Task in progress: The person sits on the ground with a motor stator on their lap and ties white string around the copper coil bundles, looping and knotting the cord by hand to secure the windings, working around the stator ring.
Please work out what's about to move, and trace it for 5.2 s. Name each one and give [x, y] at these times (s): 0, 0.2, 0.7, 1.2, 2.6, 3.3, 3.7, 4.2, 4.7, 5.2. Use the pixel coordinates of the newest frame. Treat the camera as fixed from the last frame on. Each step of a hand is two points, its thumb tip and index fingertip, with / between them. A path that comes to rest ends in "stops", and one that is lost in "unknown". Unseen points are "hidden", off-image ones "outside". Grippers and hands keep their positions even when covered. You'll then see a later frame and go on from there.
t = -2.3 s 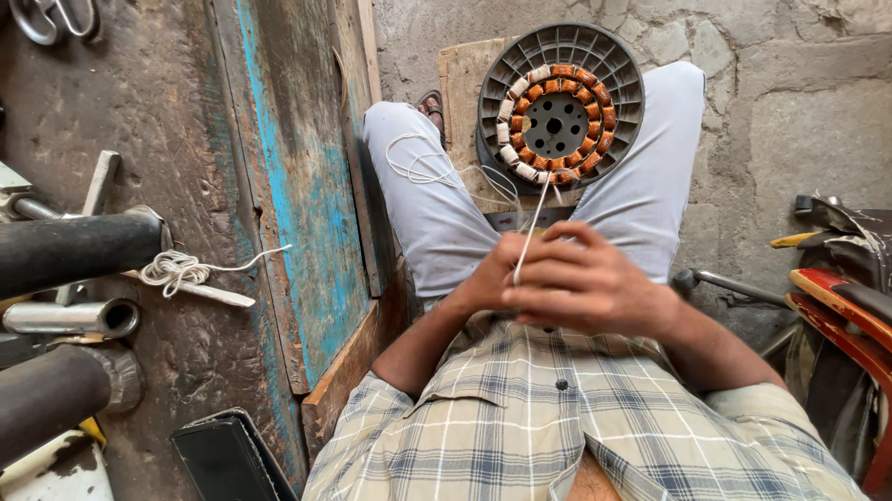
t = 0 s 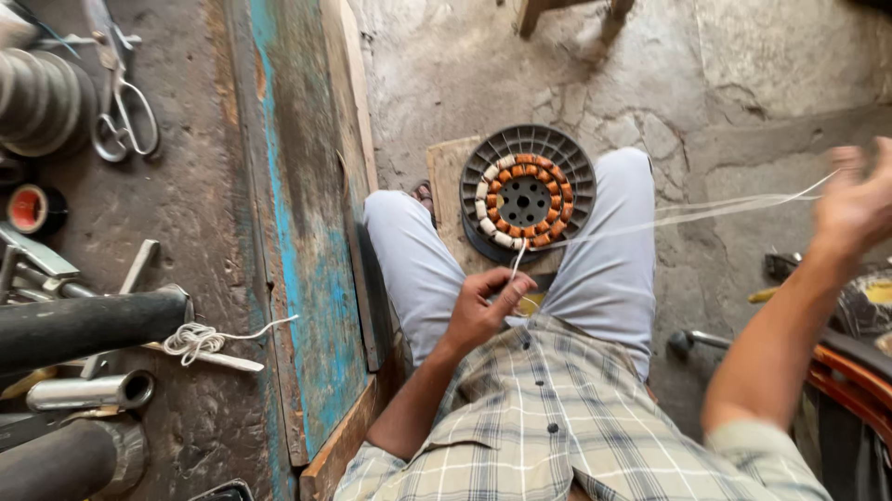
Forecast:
white string: [613, 231] [521, 262] [526, 262] [592, 241] [530, 202] [531, 200] [561, 206] [650, 225] [537, 273] [526, 264]
left hand: [524, 286]/[532, 286] [528, 291]/[536, 292] [533, 290]/[542, 291] [524, 280]/[540, 281] [521, 257]/[515, 233] [527, 266]/[525, 246] [533, 261]/[523, 244] [532, 258]/[524, 241] [525, 258]/[521, 239] [520, 252]/[519, 238]
right hand: [839, 130]/[874, 130] [572, 280]/[572, 264] [599, 234]/[600, 195] [679, 177]/[685, 183] [525, 237]/[536, 234] [527, 230]/[538, 223] [565, 265]/[560, 244] [742, 192]/[738, 195] [532, 301]/[526, 289] [544, 281]/[537, 305]

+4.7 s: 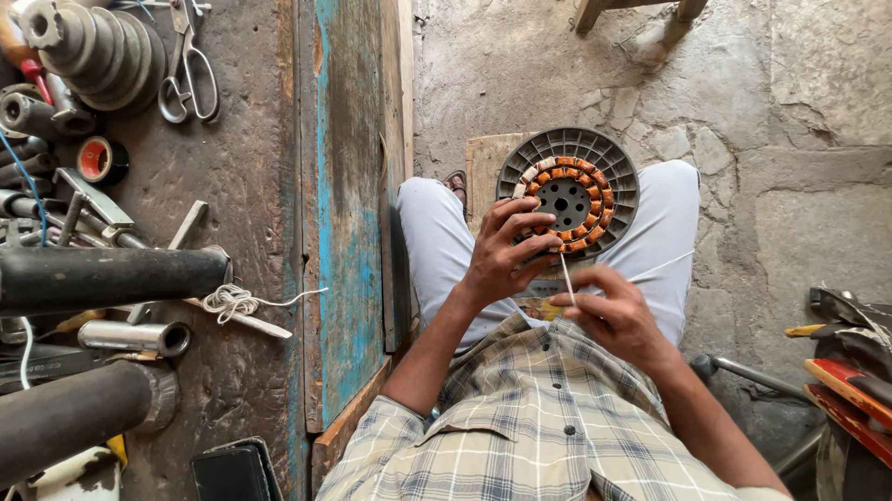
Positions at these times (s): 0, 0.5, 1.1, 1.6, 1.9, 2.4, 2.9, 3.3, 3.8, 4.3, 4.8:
white string: [567, 278] [558, 268] [560, 273] [579, 259] [573, 242] [586, 281] [557, 308] [506, 295] [526, 314] [516, 251] [492, 234]
left hand: [557, 262]/[555, 243] [552, 255]/[553, 241] [555, 260]/[553, 239] [552, 270]/[562, 257] [534, 241]/[553, 229] [539, 297]/[538, 286] [522, 298]/[517, 297] [426, 250]/[446, 264] [537, 338]/[545, 304] [502, 251]/[489, 230] [411, 218]/[386, 203]
right hand: [559, 306]/[554, 294] [575, 288]/[563, 310] [542, 332]/[551, 316] [605, 261]/[594, 265] [605, 237]/[589, 243] [657, 279]/[647, 287] [605, 318]/[607, 307] [579, 316]/[582, 306] [548, 324]/[538, 310] [578, 298]/[582, 287] [600, 269]/[606, 264]

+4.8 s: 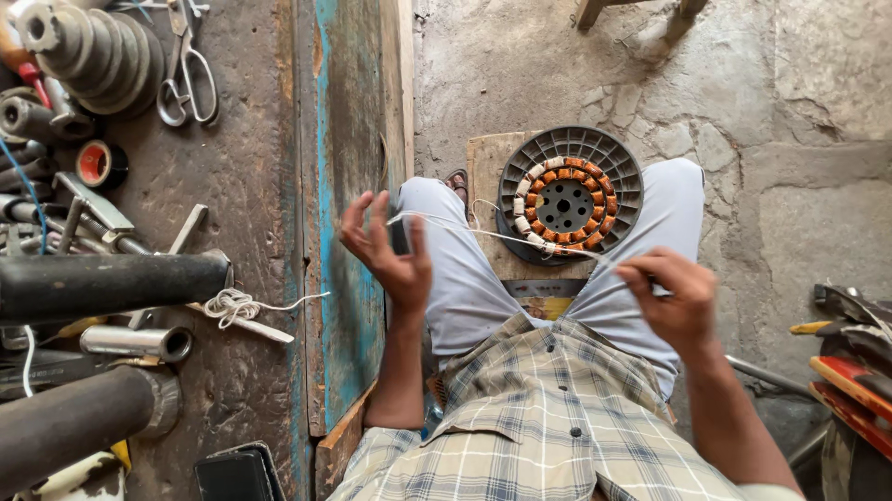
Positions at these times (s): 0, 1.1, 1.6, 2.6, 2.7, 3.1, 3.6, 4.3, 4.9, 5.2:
white string: [495, 234] [484, 226] [494, 234] [444, 206] [441, 204] [443, 206] stops
left hand: [413, 219]/[388, 203] [397, 204]/[405, 202] [455, 218]/[465, 227] [572, 305]/[582, 269] [559, 289]/[560, 272] [545, 295]/[547, 287] [547, 276]/[554, 243] [560, 296]/[555, 290] [561, 281]/[550, 277] [549, 280]/[543, 278]
right hand: [605, 268]/[611, 264] [616, 261]/[623, 253] [610, 274]/[615, 264] [576, 292]/[578, 279] [589, 281]/[591, 268] [634, 255]/[639, 239] [599, 291]/[593, 284] [611, 273]/[597, 264] [580, 280]/[581, 265] [603, 271]/[604, 256]

